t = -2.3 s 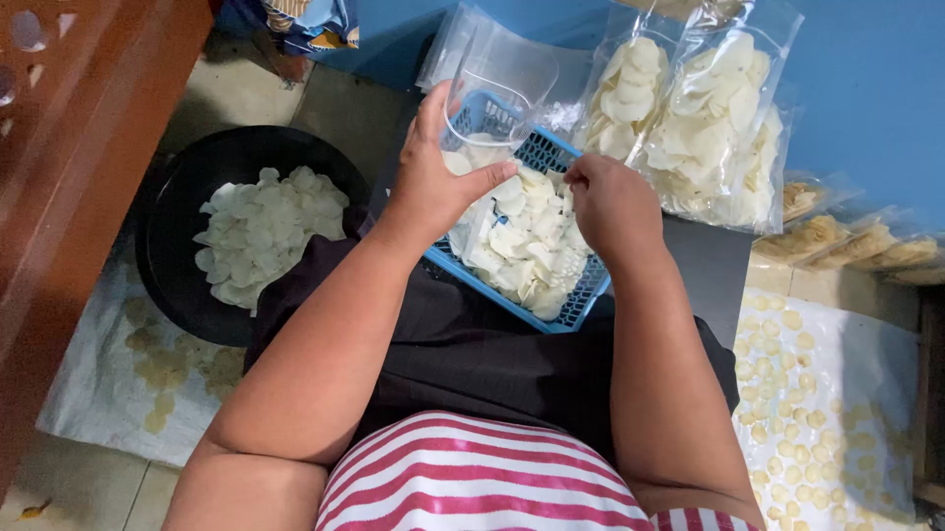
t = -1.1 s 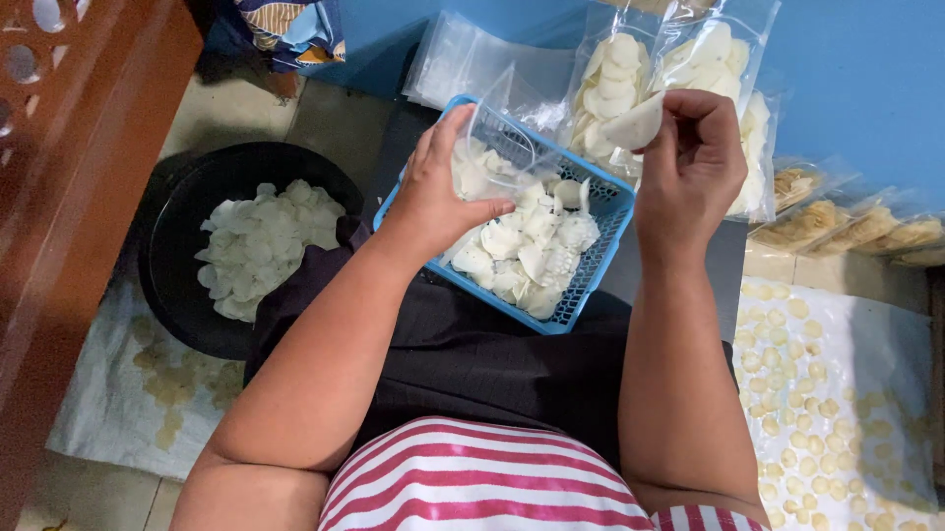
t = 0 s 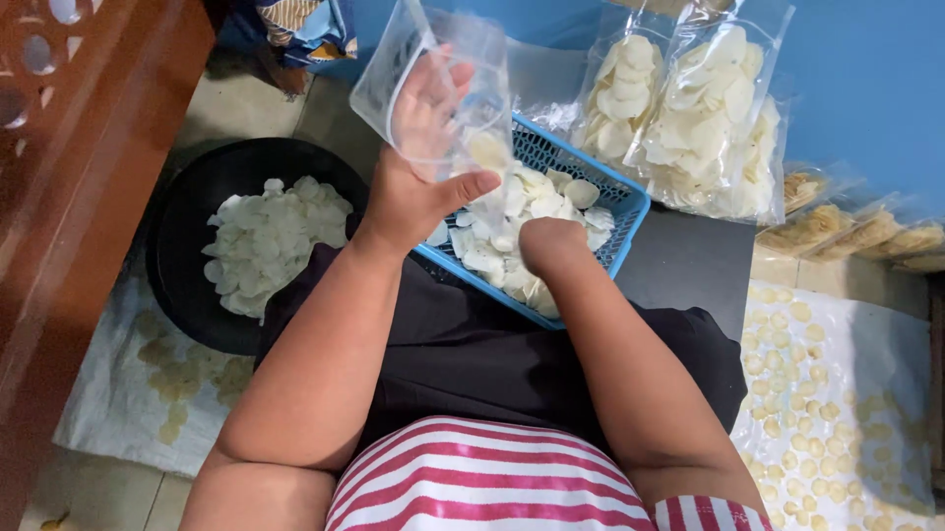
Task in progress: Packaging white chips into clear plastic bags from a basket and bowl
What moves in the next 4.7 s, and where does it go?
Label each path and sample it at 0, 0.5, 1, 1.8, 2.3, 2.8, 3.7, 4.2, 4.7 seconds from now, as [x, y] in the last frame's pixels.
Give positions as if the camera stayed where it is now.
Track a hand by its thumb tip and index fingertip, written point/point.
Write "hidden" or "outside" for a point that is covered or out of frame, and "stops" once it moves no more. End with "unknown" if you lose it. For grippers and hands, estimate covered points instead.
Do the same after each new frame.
clear plastic zip bag: [450, 118] [449, 110] [512, 144] [479, 118] [478, 135] [457, 124] stops
blue plastic basket of chips: [526, 224] [526, 224] [526, 224] [526, 224] [526, 224] [526, 224] [526, 224] [532, 216] [544, 219]
left hand: [496, 186]/[441, 59] [474, 143]/[435, 50] [527, 197]/[491, 90] [512, 175]/[469, 68] [508, 169]/[473, 79] [494, 141]/[431, 65] [492, 144]/[423, 70] [493, 141]/[433, 70] [493, 144]/[437, 72]
right hand: [541, 248]/[544, 253] [582, 186]/[587, 189] [684, 109]/[689, 105] [642, 124]/[622, 94] [528, 210]/[505, 159] [535, 297]/[548, 292] [510, 233]/[519, 207] [474, 282]/[445, 258] [510, 292]/[472, 284]

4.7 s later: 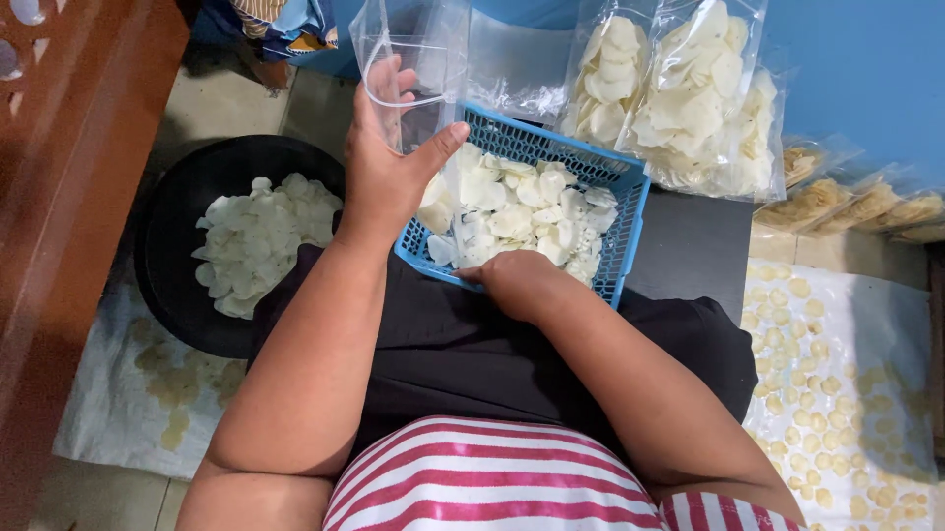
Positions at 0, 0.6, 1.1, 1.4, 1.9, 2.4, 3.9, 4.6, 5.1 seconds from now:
clear plastic zip bag: [422, 115] [432, 120] [439, 118] [455, 123] [511, 149] [519, 163] [494, 135] [526, 168] [500, 138]
round white chip: hidden hidden [533, 178] [575, 161] [624, 89] [577, 139] hidden hidden hidden
left hand: [462, 135]/[398, 64] [468, 141]/[404, 68] [475, 149]/[414, 72] [487, 158]/[430, 73] [516, 202]/[486, 100] [534, 220]/[509, 115] [511, 188]/[463, 90] [541, 225]/[520, 122] [511, 180]/[455, 92]
right hand: [496, 285]/[457, 279] [548, 194]/[569, 193] [543, 182]/[545, 177] [594, 162]/[596, 152] [658, 103]/[665, 91] [596, 129]/[604, 117] [625, 102]/[629, 95] [580, 156]/[567, 138] [571, 224]/[585, 216]

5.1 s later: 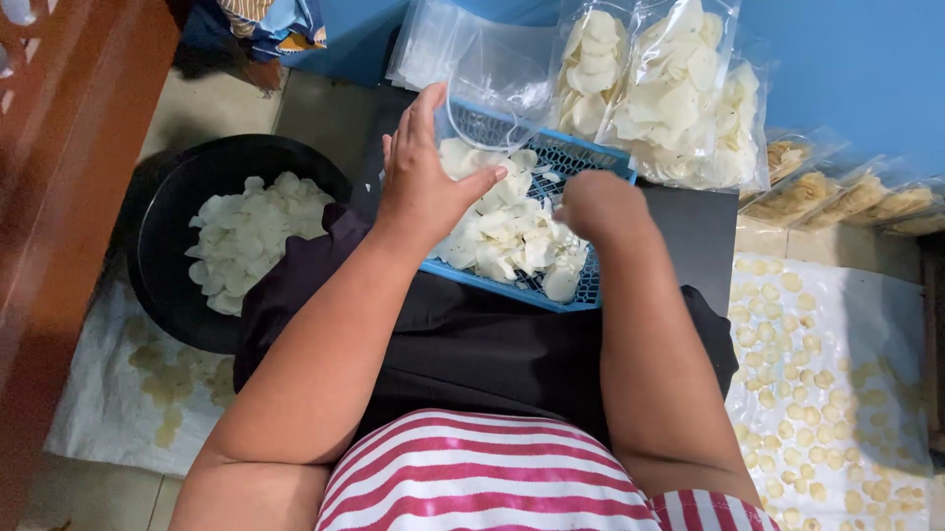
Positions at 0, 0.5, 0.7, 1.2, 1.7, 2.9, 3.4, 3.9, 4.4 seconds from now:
clear plastic zip bag: [487, 133] [474, 131] [458, 139] [494, 150] [505, 155] [456, 141] [507, 156] [515, 158] [479, 136]
round white chip: hidden hidden [560, 182] [616, 99] [536, 111] hidden hidden hidden hidden
left hand: [499, 174]/[442, 88] [493, 169]/[434, 82] [489, 167]/[419, 82] [506, 212]/[469, 108] [521, 215]/[499, 102] [487, 161]/[413, 78] [519, 206]/[495, 97] [524, 209]/[506, 99] [495, 166]/[437, 73]
right hand: [562, 219]/[575, 211] [562, 208]/[541, 195] [564, 170]/[562, 166] [640, 80]/[664, 77] [576, 116]/[564, 111] [532, 188]/[535, 190] [614, 119]/[625, 102] [585, 134]/[570, 152] [549, 179]/[551, 173]

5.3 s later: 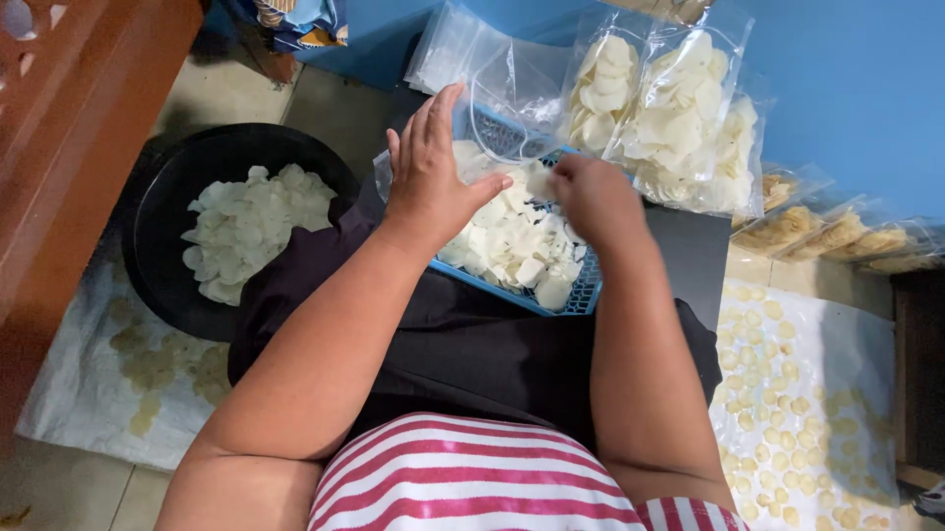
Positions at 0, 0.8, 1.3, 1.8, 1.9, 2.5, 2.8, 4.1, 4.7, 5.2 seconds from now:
clear plastic zip bag: [495, 140] [521, 164] [529, 171] [478, 134] [482, 131] [471, 137] [474, 139] [518, 159] [500, 143] [500, 147]
round white chip: [540, 183] [570, 155] [550, 169] hidden hidden hidden hidden hidden hidden hidden
left hand: [507, 184]/[458, 87] [530, 214]/[509, 112] [541, 222]/[527, 121] [498, 168]/[442, 74] [502, 172]/[450, 76] [500, 173]/[438, 74] [503, 175]/[443, 80] [534, 210]/[508, 103] [515, 181]/[470, 82] [514, 188]/[469, 86]
right hand: [557, 183]/[560, 181] [595, 155]/[594, 158] [595, 171]/[587, 156] [561, 207]/[558, 208] [541, 240]/[534, 234] [554, 219]/[553, 214] [527, 247]/[512, 224] [632, 131]/[620, 122] [534, 261]/[551, 232] [557, 226]/[551, 217]

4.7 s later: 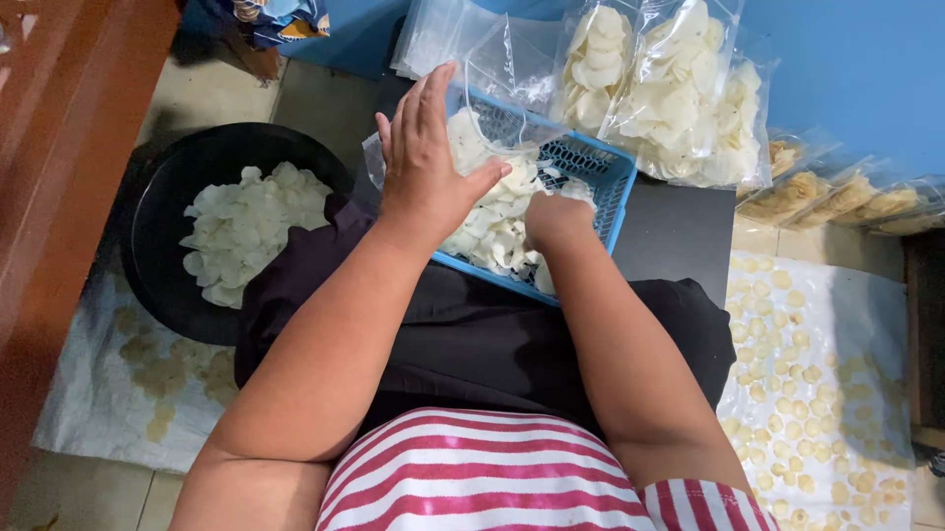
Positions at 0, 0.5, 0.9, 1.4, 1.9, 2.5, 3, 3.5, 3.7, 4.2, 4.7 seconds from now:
clear plastic zip bag: [484, 130] [485, 134] [504, 148] [485, 146] [523, 110] [524, 112] [532, 107] [548, 102] [550, 143] [565, 166] [557, 170]
left hand: [503, 168]/[449, 68] [502, 175]/[449, 71] [518, 194]/[486, 94] [521, 155]/[442, 66] [452, 114]/[463, 66] [486, 111]/[508, 106] [500, 121]/[514, 93] [538, 191]/[528, 138] [526, 200]/[523, 140] [524, 221]/[537, 138] [522, 246]/[530, 118]
right hand: [529, 248]/[546, 217] [551, 211]/[545, 202] [660, 105]/[673, 83] [626, 114]/[615, 96] [572, 124]/[563, 128] [572, 136]/[559, 136] [586, 119]/[569, 122] [640, 112]/[643, 95] [780, 85]/[776, 88] [639, 185]/[569, 207] [614, 193]/[537, 167]

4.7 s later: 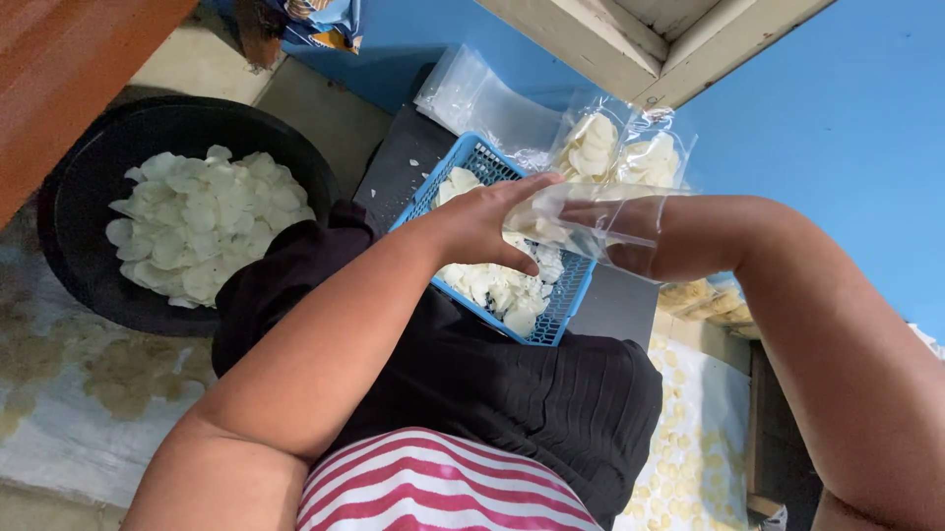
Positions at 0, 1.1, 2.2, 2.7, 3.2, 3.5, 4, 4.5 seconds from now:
clear plastic zip bag: [576, 224] [580, 266] [503, 174] [498, 182] [478, 175] [481, 180] [488, 197] [484, 187]
round white chip: hidden hidden hidden hidden [563, 192] [622, 167] hidden hidden
left hand: [528, 281]/[558, 176] [543, 309]/[566, 266] [489, 228]/[489, 171] [475, 231]/[473, 186] [469, 218]/[465, 178] [468, 227]/[464, 186] [472, 238]/[467, 188] [469, 225]/[475, 180]
right hand: [624, 253]/[558, 217] [601, 298]/[552, 281] [499, 220]/[511, 217] [520, 216]/[527, 219] [585, 185]/[576, 176] [653, 153]/[654, 148] [602, 157]/[597, 155] [593, 178]/[583, 154]

